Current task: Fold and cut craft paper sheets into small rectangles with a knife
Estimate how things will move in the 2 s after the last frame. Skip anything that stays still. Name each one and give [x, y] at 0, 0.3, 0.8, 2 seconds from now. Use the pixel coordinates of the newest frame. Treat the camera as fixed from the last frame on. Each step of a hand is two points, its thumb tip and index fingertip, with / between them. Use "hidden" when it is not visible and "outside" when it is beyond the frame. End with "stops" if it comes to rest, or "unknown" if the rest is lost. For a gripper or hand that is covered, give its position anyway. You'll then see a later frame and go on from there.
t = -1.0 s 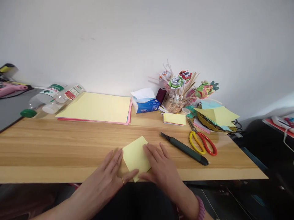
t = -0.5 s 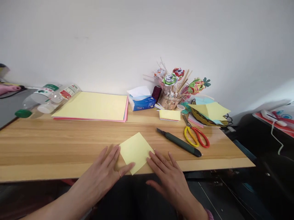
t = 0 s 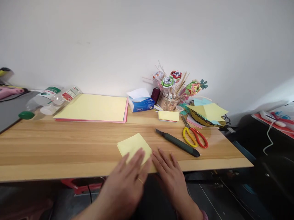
small yellow paper sheet: [135, 150] [135, 152] [133, 153] [134, 166]
left hand: [145, 176]/[148, 160] [153, 179]/[152, 162] [121, 193]/[134, 175] [116, 172]/[136, 160]
right hand: [160, 169]/[150, 156] [160, 168]/[149, 157] [155, 168]/[150, 156] [148, 174]/[143, 171]

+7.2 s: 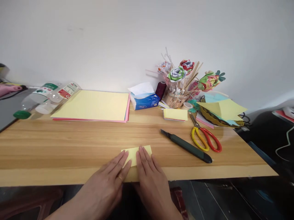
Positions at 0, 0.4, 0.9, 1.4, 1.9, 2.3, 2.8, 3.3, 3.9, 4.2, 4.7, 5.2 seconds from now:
small yellow paper sheet: [136, 156] [136, 157] [135, 157] [136, 158] [132, 157] [138, 148] [134, 152] [140, 145] [140, 145] [141, 148] stops
dark green utility knife: [187, 147] [187, 147] [187, 147] [187, 147] [187, 147] [187, 147] [187, 147] [187, 147] [174, 158] [169, 175] stops
left hand: [124, 179]/[133, 161] [123, 178]/[132, 163] [135, 180]/[135, 163] [121, 182]/[129, 168] [121, 180]/[122, 162] [126, 151]/[128, 147] [142, 147]/[144, 135] [144, 137]/[146, 129] [140, 148]/[145, 144] [142, 149]/[150, 141] stops
right hand: [136, 171]/[136, 153] [135, 192]/[145, 152] [146, 178]/[149, 157] [141, 186]/[149, 157] [144, 178]/[148, 150] [140, 176]/[153, 149] [118, 194]/[128, 163] [167, 160]/[170, 143] [180, 168]/[174, 153] [176, 188]/[167, 169] [175, 187]/[166, 170] [174, 186]/[166, 168]

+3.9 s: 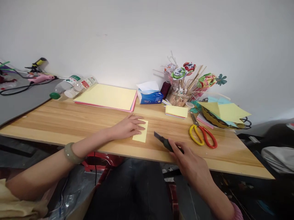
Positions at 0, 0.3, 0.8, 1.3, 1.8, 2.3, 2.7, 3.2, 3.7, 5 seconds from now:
dark green utility knife: [169, 145] [163, 156] [162, 156] [163, 155] [162, 157] [162, 155] [163, 153] [163, 150] [163, 148] [161, 140]
right hand: [173, 151]/[169, 139] [167, 163]/[162, 150] [166, 162]/[161, 151] [166, 162]/[161, 150] [164, 164]/[160, 150] [164, 162]/[159, 148] [164, 160]/[159, 146] [163, 156]/[159, 144] [163, 153]/[159, 141] [160, 145]/[157, 136]

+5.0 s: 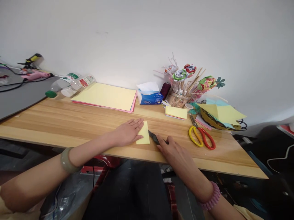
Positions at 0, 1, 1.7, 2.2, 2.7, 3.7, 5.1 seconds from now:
small yellow paper sheet: [143, 133] [143, 133] [139, 129] [139, 127] [136, 128] [136, 132] [138, 133]
dark green utility knife: [161, 142] [159, 133] [168, 134] [171, 145] [166, 149] [159, 148] [159, 148]
left hand: [143, 137]/[144, 124] [143, 136]/[144, 124] [137, 128]/[141, 126] [134, 135]/[138, 124] [128, 124]/[139, 124] [130, 125]/[140, 129] [140, 135]/[142, 126]
right hand: [160, 146]/[158, 137] [157, 137]/[156, 128] [168, 138]/[167, 129] [173, 151]/[169, 140] [168, 155]/[162, 143] [162, 154]/[155, 142] [159, 155]/[156, 142]

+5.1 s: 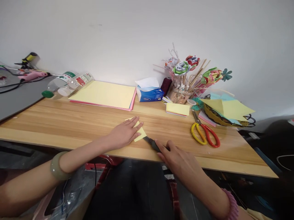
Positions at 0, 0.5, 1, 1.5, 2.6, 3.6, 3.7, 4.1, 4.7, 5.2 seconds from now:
dark green utility knife: [159, 147] [160, 147] [161, 146] [160, 142] [160, 138] [157, 130] [156, 130] [155, 127] [152, 124] [150, 122]
left hand: [140, 134]/[142, 124] [140, 134]/[142, 124] [140, 134]/[140, 121] [141, 134]/[140, 121] [141, 134]/[141, 121] [142, 133]/[139, 119] stops
right hand: [160, 154]/[156, 140] [162, 154]/[158, 141] [162, 153]/[158, 141] [161, 150]/[157, 139] [162, 147]/[157, 137] [157, 138]/[154, 130] [157, 138]/[154, 130] [157, 135]/[152, 128] [153, 132]/[149, 123] [153, 129]/[147, 121]

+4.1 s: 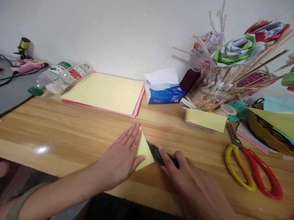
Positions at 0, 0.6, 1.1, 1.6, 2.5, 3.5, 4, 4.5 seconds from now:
small yellow paper sheet: [142, 150] [142, 150] [142, 149] [142, 152] [142, 156] [185, 150] [197, 121] [196, 125]
dark green utility knife: [166, 158] [162, 151] [160, 145] [167, 121] [212, 151] stops
stack of small paper rectangles: [206, 120] [206, 120] [206, 120] [206, 120] [206, 120] [206, 120] [206, 120] [204, 130]
left hand: [146, 156]/[143, 132] [146, 156]/[143, 131] [146, 156]/[143, 131] [143, 153]/[143, 130] [131, 149]/[138, 138] [179, 152]/[179, 142] [195, 111]/[189, 108] [196, 118]/[191, 114]
right hand: [168, 167]/[162, 150] [162, 157]/[158, 141] [162, 150]/[155, 135] [171, 128]/[162, 115] [148, 167]/[152, 143] [193, 156]/[190, 150] unknown

